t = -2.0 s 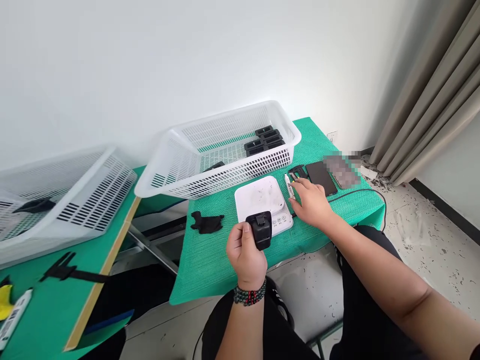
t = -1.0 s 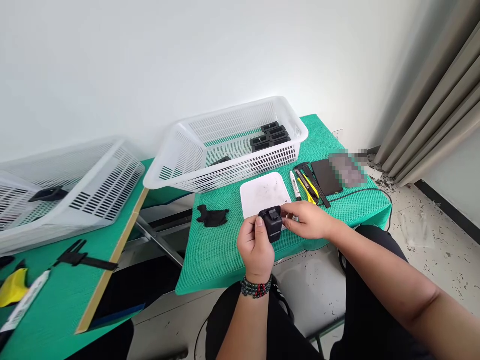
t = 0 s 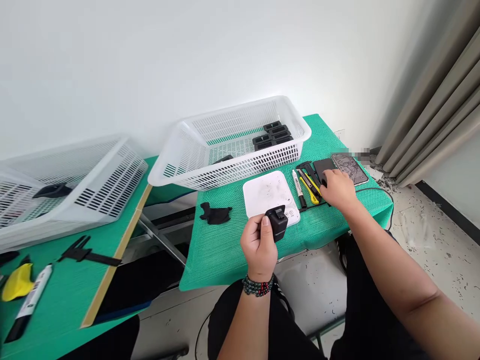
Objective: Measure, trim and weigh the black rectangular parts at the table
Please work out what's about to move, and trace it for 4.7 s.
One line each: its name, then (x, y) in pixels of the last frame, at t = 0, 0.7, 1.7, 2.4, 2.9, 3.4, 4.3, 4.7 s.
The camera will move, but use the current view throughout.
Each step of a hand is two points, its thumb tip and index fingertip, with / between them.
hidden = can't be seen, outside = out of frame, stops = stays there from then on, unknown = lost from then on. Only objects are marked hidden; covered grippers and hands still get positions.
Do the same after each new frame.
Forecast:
black rectangular plastic part: (277, 222) (280, 221) (272, 227) (274, 225) (280, 223) (282, 211) (260, 220) (270, 217)
white marker with black cap: (299, 189) (299, 189) (299, 189) (299, 189) (299, 189) (294, 186) (283, 174) (244, 159)
black smartphone: (326, 170) (324, 173) (349, 152) (345, 164) (346, 164) (348, 168) stops
left hand: (266, 217)/(273, 219) (270, 217)/(276, 219) (260, 222)/(268, 224) (262, 222)/(269, 222) (268, 217)/(276, 220) (269, 208)/(279, 210) (244, 213)/(255, 218) (257, 211)/(266, 211)
right hand: (324, 185)/(323, 176) (320, 194)/(324, 173) (357, 162)/(352, 151) (350, 182)/(341, 167) (349, 180)/(341, 169) (298, 197)/(293, 189) (291, 176)/(288, 167) (289, 169)/(287, 178)

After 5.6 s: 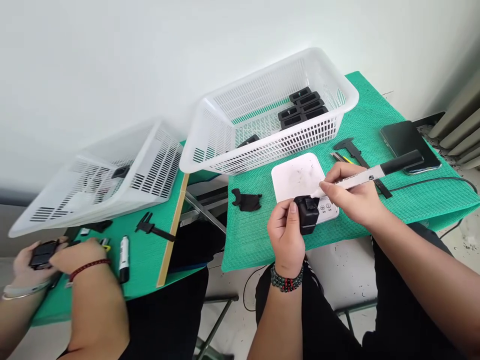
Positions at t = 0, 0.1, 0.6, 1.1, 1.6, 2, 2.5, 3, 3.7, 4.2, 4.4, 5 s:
black rectangular plastic part: (307, 213) (307, 214) (308, 215) (306, 214) (308, 218) (298, 217) (285, 208) (281, 204) (281, 197) (286, 198) stops
white marker with black cap: (367, 175) (366, 176) (377, 196) (374, 185) (368, 187) (395, 178) (354, 215) (361, 203) (352, 213) (369, 213) (370, 208) (365, 184)
left hand: (293, 204)/(301, 205) (293, 204)/(301, 204) (294, 206)/(302, 205) (291, 206)/(300, 205) (293, 205)/(302, 213) (282, 210)/(293, 217) (268, 207)/(278, 200) (262, 206)/(267, 194) (263, 205)/(276, 194) (266, 200)/(273, 190) (270, 201)/(277, 190) (266, 202)/(267, 186)
right hand: (319, 184)/(330, 193) (320, 184)/(330, 194) (331, 172)/(327, 173) (324, 182)/(330, 195) (314, 195)/(321, 206) (353, 155)/(345, 152) (311, 208)/(310, 207) (323, 189)/(322, 188) (311, 226)/(325, 234) (320, 203)/(327, 213) (320, 201)/(326, 212) (331, 179)/(331, 180)

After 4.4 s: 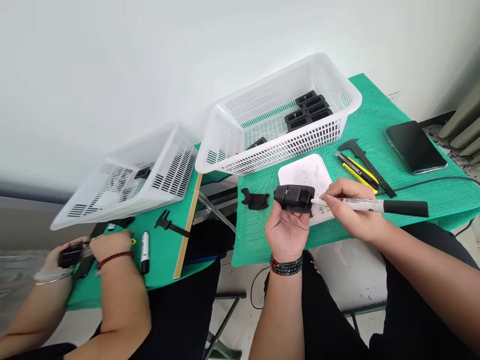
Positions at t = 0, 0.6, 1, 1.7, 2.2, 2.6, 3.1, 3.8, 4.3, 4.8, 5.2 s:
black rectangular plastic part: (294, 197) (292, 199) (296, 200) (337, 244) (359, 284) (334, 210) (274, 89) (291, 110) (289, 108) stops
black rectangular plastic part: (257, 143) (257, 143) (257, 143) (257, 143) (257, 143) (257, 143) (257, 143) (257, 143) (257, 143) (249, 145) (271, 139)
white marker with black cap: (371, 205) (368, 183) (335, 176) stops
left hand: (277, 199)/(283, 189) (272, 200)/(274, 184) (277, 198)/(281, 192) (342, 266)/(336, 237) (363, 301)/(350, 269) (332, 231)/(317, 200) (275, 100)/(270, 86) (286, 118)/(290, 112) (286, 114)/(290, 106) (257, 145)/(259, 140) (252, 140)/(260, 135)
right hand: (324, 198)/(329, 209) (335, 177)/(335, 179) (351, 163)/(332, 150) (334, 259)/(328, 212) (358, 293)/(357, 231) (333, 229)/(327, 150) (270, 65)/(273, 52) (297, 107)/(292, 108) stops

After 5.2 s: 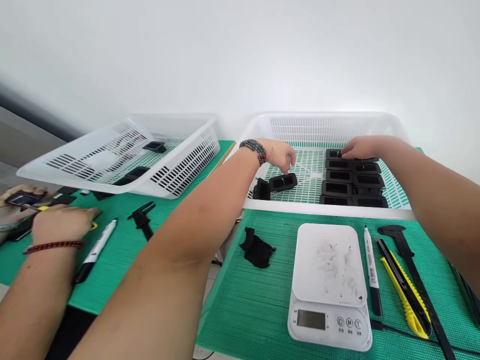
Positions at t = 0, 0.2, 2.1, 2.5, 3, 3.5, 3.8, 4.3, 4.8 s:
black rectangular plastic part: (261, 190) (261, 190) (266, 191) (271, 184) (282, 151) (295, 153) (335, 305) outside outside
left hand: (288, 176)/(296, 169) (286, 180)/(294, 172) (269, 188)/(280, 184) (275, 179)/(279, 177) (284, 144)/(284, 141) (277, 153)/(273, 141) (310, 250)/(299, 236) (276, 297)/(274, 291) (278, 308)/(277, 302)
right hand: (344, 159)/(341, 159) (344, 159)/(341, 158) (340, 159)/(342, 155) (342, 158)/(341, 154) (343, 153)/(342, 151) (359, 117)/(351, 112) (370, 302)/(349, 268) outside outside

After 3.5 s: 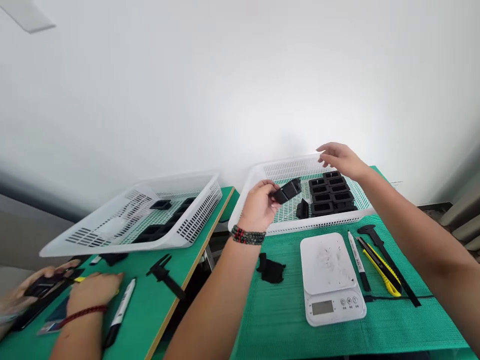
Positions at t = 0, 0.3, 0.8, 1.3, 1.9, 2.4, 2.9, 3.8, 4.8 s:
black rectangular plastic part: (287, 190) (321, 259) (400, 308) (413, 322) (420, 327) (349, 261) (334, 250) (338, 248) (331, 254)
left hand: (276, 192)/(273, 185) (307, 244)/(299, 238) (293, 295)/(291, 293) (296, 304)/(295, 301) (299, 305)/(299, 303) (331, 255)/(328, 254) (322, 238)/(318, 249) (325, 248)/(326, 241) (320, 239)/(323, 232)
right hand: (319, 161)/(315, 157) (338, 254)/(328, 244) (425, 316)/(406, 303) (433, 326)/(419, 320) (441, 333)/(412, 318) (366, 253)/(354, 253) (349, 239)/(351, 247) (349, 238)/(353, 244) (350, 266)/(334, 240)

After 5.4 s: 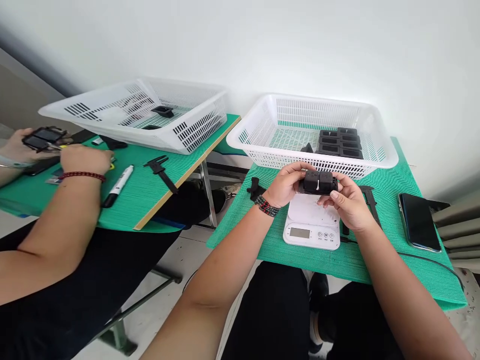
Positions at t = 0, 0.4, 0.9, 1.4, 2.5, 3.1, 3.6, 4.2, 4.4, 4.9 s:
black rectangular plastic part: (319, 182) (322, 179) (325, 180) (327, 178) (331, 176) (334, 180) (330, 186) (313, 180) (315, 179) (328, 181)
left hand: (309, 175)/(313, 171) (311, 172)/(314, 171) (314, 182)/(321, 176) (316, 182)/(318, 168) (317, 183)/(318, 183) (317, 178)/(318, 159) (325, 192)/(330, 177) (306, 179)/(315, 165) (308, 180)/(316, 166) (318, 178)/(322, 166)
right hand: (330, 193)/(329, 178) (338, 185)/(331, 178) (345, 181)/(334, 180) (339, 186)/(339, 163) (349, 179)/(339, 178) (339, 184)/(338, 172) (329, 191)/(327, 183) (327, 187)/(328, 172) (328, 185)/(326, 175) (342, 178)/(341, 172)

